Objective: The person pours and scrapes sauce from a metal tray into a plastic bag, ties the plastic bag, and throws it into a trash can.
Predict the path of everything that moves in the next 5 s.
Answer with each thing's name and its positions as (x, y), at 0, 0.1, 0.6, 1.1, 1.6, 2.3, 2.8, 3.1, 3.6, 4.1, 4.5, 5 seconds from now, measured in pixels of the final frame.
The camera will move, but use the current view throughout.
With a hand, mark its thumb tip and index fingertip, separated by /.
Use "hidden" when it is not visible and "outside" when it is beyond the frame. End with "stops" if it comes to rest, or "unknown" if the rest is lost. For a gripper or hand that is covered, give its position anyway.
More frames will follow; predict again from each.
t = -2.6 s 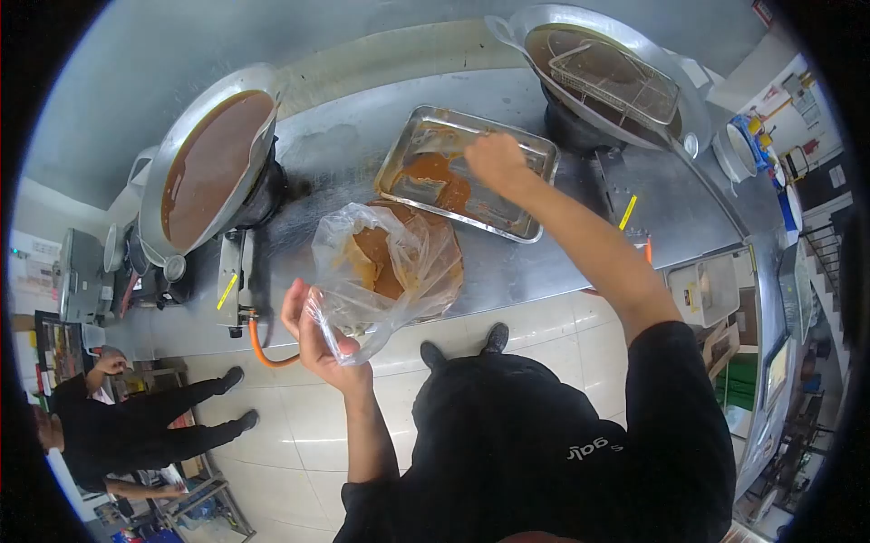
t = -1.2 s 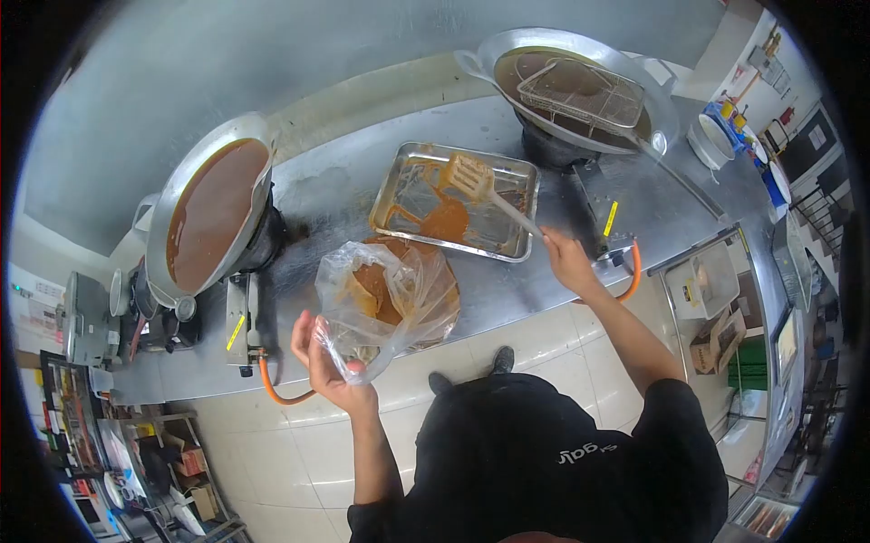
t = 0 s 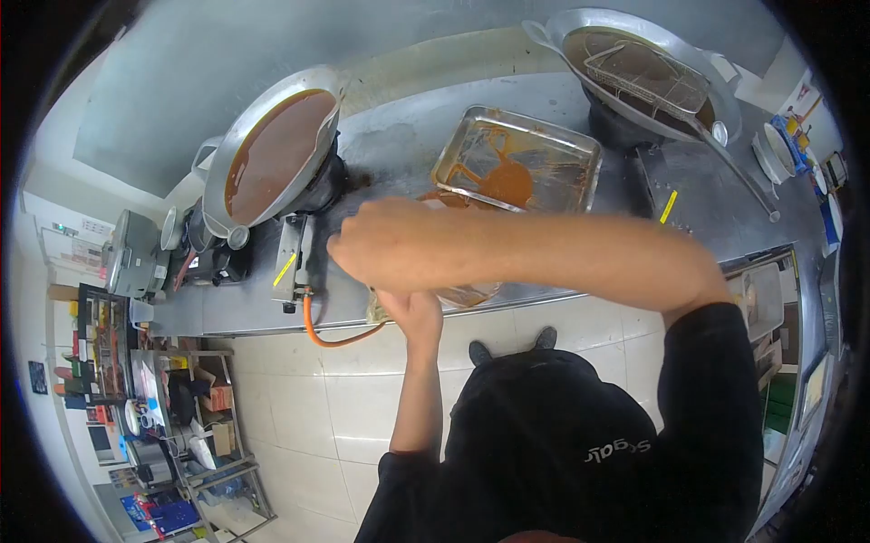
rectangular metal tray: (519, 166) (519, 166) (519, 166) (519, 166) (519, 166) (519, 166) (524, 161) (515, 151) (460, 111) (509, 135) (485, 150) (476, 163)
clear plastic bag of brown sauce: (459, 291) (462, 292) (453, 233) (447, 242) (433, 224) (457, 254) (478, 236) (483, 236) (461, 255) (454, 280) stops
slotted metal spatula: hidden hidden (413, 269) (394, 287) (339, 233) (388, 266) (398, 261) (398, 266) (381, 276) (374, 278) (372, 279) (365, 279)
left hand: (429, 265)/(394, 248) (421, 263)/(394, 248) (416, 275)/(381, 246) (384, 297)/(372, 274) (265, 263)/(291, 215) (372, 309)/(379, 256) (388, 296)/(391, 247) (387, 298)/(390, 251) (367, 299)/(379, 260) (365, 288)/(365, 257) (361, 285)/(364, 259) (353, 276)/(350, 260)
right hand: (368, 276)/(370, 253) (363, 279)/(358, 247) (509, 192)/(517, 195) (454, 161)/(456, 169) (546, 171)/(540, 185) (516, 196)/(502, 189) (582, 204)/(589, 206) (579, 179)/(581, 171) (590, 139)/(581, 117) (674, 113)/(657, 73) (648, 123)/(640, 75) (642, 135)/(625, 92)

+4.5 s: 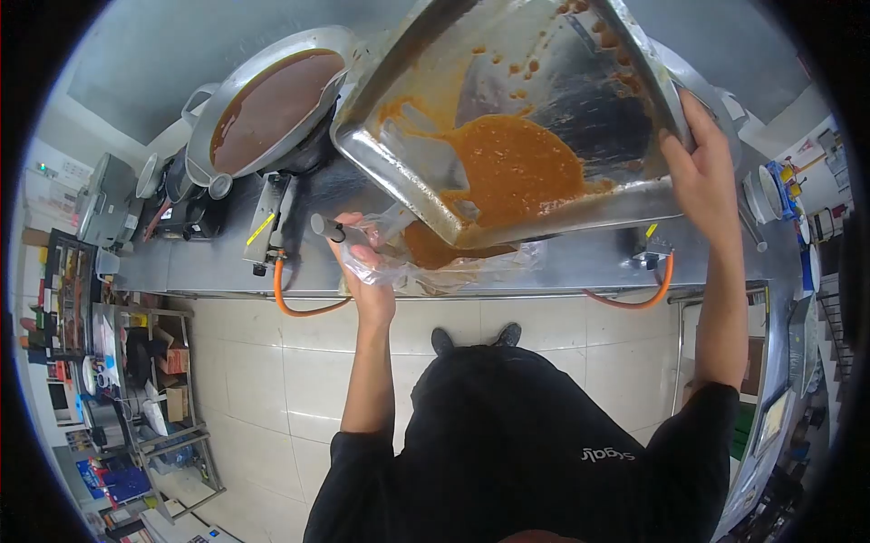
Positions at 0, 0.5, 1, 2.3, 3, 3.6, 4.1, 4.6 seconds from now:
rectangular metal tray: (514, 122) (508, 131) (503, 136) (501, 172) (506, 186) (492, 181) (496, 179) (506, 204)
clear plastic bag of brown sauce: (449, 258) (445, 259) (452, 261) (455, 269) (463, 269) (448, 261) (489, 250) (506, 258)
slotted metal spatula: (364, 239) (356, 239) (336, 223) (345, 236) (354, 229) (349, 233) (340, 223) (375, 214)
left hand: (353, 243)/(357, 218) (345, 233)/(342, 217) (358, 211)/(338, 192) (374, 209)/(353, 192) (376, 209)/(377, 210) (367, 209)/(368, 213) (392, 207)/(386, 211) (387, 200)/(384, 204)
right hand: (668, 132)/(668, 89) (662, 141)/(654, 99) (638, 148)/(620, 114) (628, 185)/(633, 178) (617, 185)/(627, 177) (509, 248)/(509, 222) (355, 245)/(356, 215) (388, 231)/(383, 191)

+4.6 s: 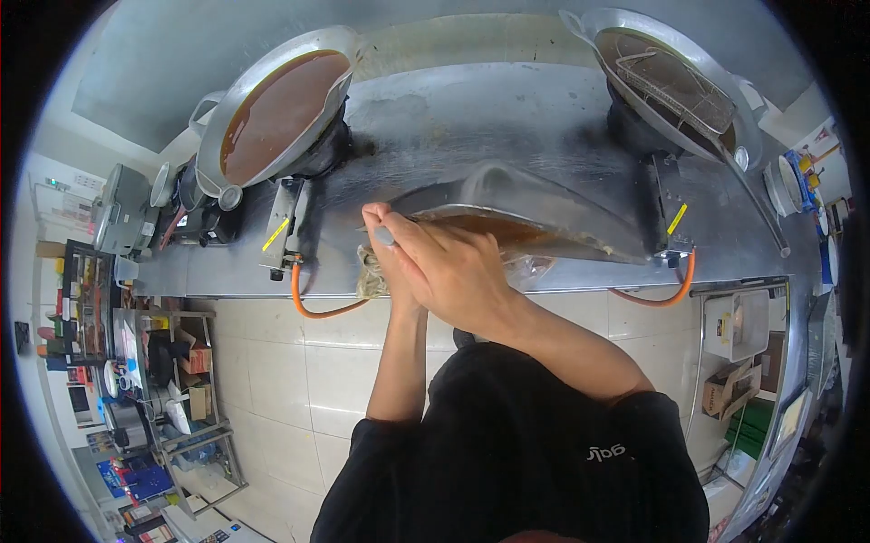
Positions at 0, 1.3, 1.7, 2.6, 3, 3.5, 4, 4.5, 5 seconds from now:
rectangular metal tray: (523, 217) (471, 173) (484, 279) (508, 317) (517, 315) (514, 311) (517, 229) (524, 283) (522, 203)
clear plastic bag of brown sauce: (525, 270) (467, 246) (461, 195) (474, 204) (496, 202) (488, 207) (491, 204) (494, 200) (483, 273)
slotted metal spatula: (385, 236) (543, 226) (642, 290) hidden hidden (620, 346) (692, 322) (646, 306) (595, 289)
left hand: (399, 213)/(396, 216) (361, 235)/(355, 212) (349, 276)/(359, 253) (373, 266)/(374, 265) (380, 258)/(382, 259) (382, 264)/(386, 267) (413, 259)/(385, 265) (386, 259)/(390, 275) (426, 252)/(391, 258)
right hand: (400, 252)/(391, 212) (659, 275)/(632, 291) (733, 307)/(690, 333) (655, 310)/(619, 314) (560, 339)/(548, 338) (709, 409)/(657, 393) (719, 531)/(717, 487) (615, 338)/(594, 322) (684, 487)/(648, 440)

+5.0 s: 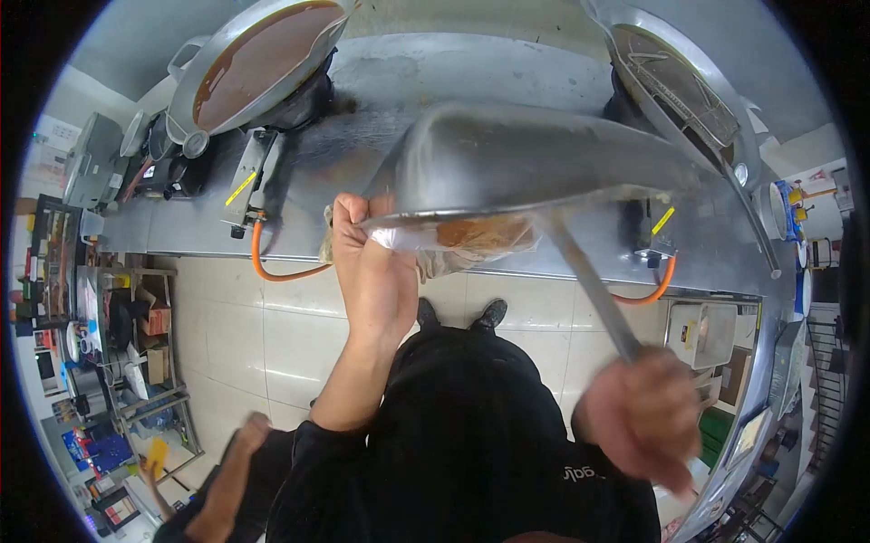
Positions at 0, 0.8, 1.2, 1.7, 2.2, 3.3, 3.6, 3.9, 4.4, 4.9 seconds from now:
rectangular metal tray: (523, 170) (519, 261) (516, 288) (527, 231) (539, 198) (574, 125) (602, 144) (579, 166) (545, 104) (536, 79)
clear plastic bag of brown sauce: (469, 244) (481, 162) (474, 170) (482, 152) (488, 238) (525, 222) (522, 193) (505, 177) (531, 167) (505, 155)
slotted metal spatula: (587, 278) hidden hidden (615, 311) (585, 263) (597, 233) (597, 233) (597, 233) (597, 233) (507, 180)
left hand: (404, 213)/(361, 217) (377, 205)/(360, 224) (373, 196)/(355, 219) (401, 187)/(373, 200) (429, 166)/(390, 170) (492, 87)/(463, 84) (428, 73)/(417, 66) (362, 62)/(385, 61) (369, 123)/(388, 106) (358, 226)/(355, 174)
right hand: (673, 502)/(642, 453) (617, 293)/(593, 292) (602, 302)/(593, 291) (621, 298)/(592, 297) (666, 372)/(640, 332) (671, 157)/(677, 144) (681, 197)/(684, 187) (630, 234)/(633, 224) (612, 148)/(597, 151) (516, 178)/(500, 170)

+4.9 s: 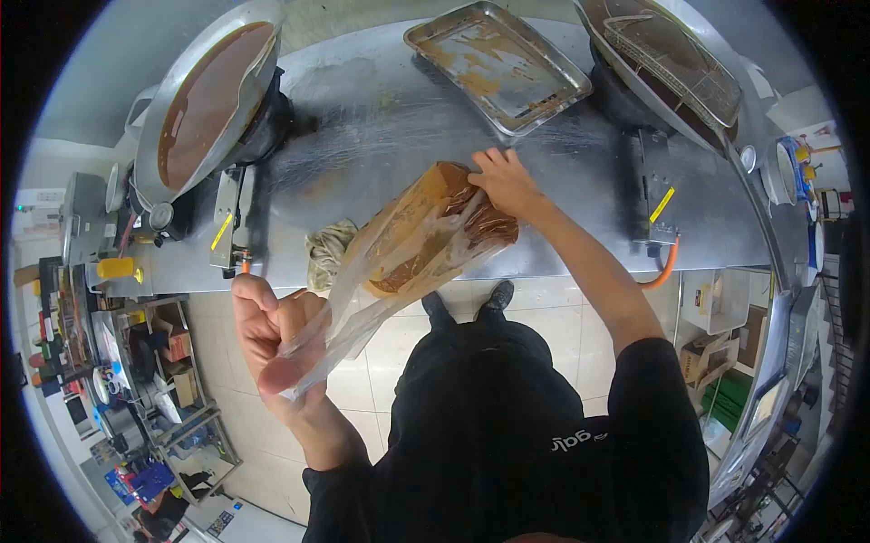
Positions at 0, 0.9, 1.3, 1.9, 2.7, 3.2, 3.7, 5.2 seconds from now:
clear plastic bag of brown sauce: (421, 238) (345, 258) (350, 285) (401, 289) (400, 287) (416, 219) (441, 213) (463, 247)
slotted metal spatula: (465, 210) (542, 129) (522, 94) (508, 67) stops
left hand: (266, 395)/(270, 299) (207, 348)/(225, 282) (215, 345)/(228, 285) (260, 316)/(217, 294) (445, 207)/(414, 149) (390, 124)/(397, 146) (370, 247)/(400, 278) (470, 216)/(474, 211)
right hand: (489, 183)/(471, 177) (551, 148)/(559, 152) (554, 115)/(566, 114) (403, 160)/(389, 148) (202, 222)/(198, 193) (491, 233)/(495, 237) (401, 201)/(377, 215) (490, 223)/(491, 202)

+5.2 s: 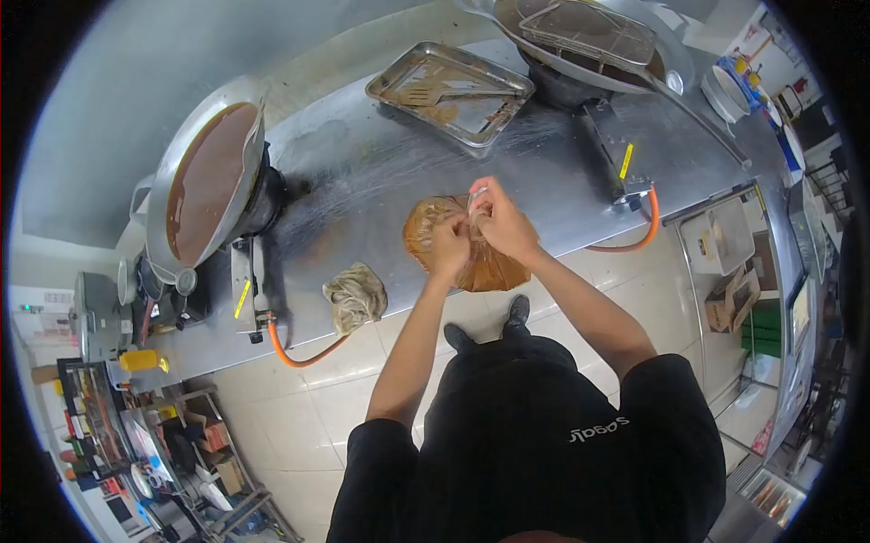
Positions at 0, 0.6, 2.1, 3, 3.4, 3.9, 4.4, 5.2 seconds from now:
clear plastic bag of brown sauce: (466, 247) (472, 249) (460, 259) (548, 350) (704, 437) (750, 503) (759, 526) hidden
left hand: (465, 222)/(467, 218) (484, 238)/(485, 229) (499, 260)/(506, 255) (591, 352)/(597, 343) (694, 423)/(703, 403) (743, 485)/(740, 494) (767, 503)/(762, 512) (769, 508)/(766, 512)
right hand: (482, 215)/(477, 198) (489, 227)/(489, 220) (516, 271)/(513, 267) (607, 359)/(614, 370) (723, 432)/(716, 436) unknown

